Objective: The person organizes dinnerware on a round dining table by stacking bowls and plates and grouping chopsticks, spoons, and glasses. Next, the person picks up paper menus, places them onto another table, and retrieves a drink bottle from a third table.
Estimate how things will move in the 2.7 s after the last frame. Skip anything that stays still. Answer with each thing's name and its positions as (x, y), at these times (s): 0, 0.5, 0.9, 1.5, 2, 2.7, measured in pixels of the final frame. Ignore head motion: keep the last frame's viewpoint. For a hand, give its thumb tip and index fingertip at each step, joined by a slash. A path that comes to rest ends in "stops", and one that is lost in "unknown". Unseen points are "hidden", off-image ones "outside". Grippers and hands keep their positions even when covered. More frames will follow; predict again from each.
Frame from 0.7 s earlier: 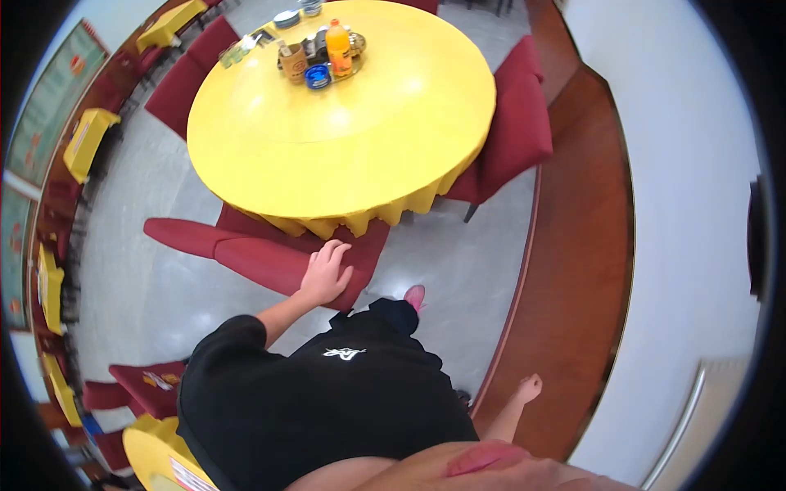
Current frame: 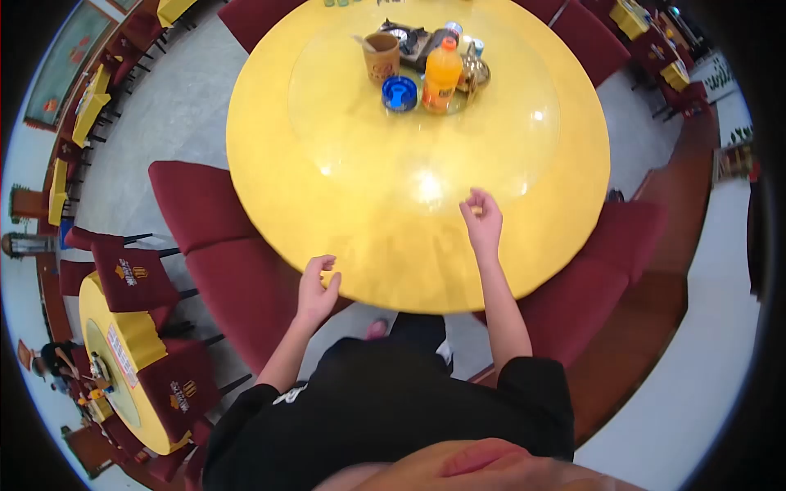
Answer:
orange juice bottle: (441, 77) (437, 74) (396, 273) (238, 433) (203, 371) (112, 271)
left hand: (337, 276)/(333, 260) (412, 237)/(407, 227) (354, 278)/(381, 277) (225, 443)/(231, 432) (180, 390)/(183, 385) (113, 285)/(113, 282)
right hand: (460, 207)/(473, 193) (426, 75)/(453, 56) (386, 274)/(396, 232) (204, 440)/(204, 441) (184, 340)/(188, 344) (87, 254)/(88, 256)

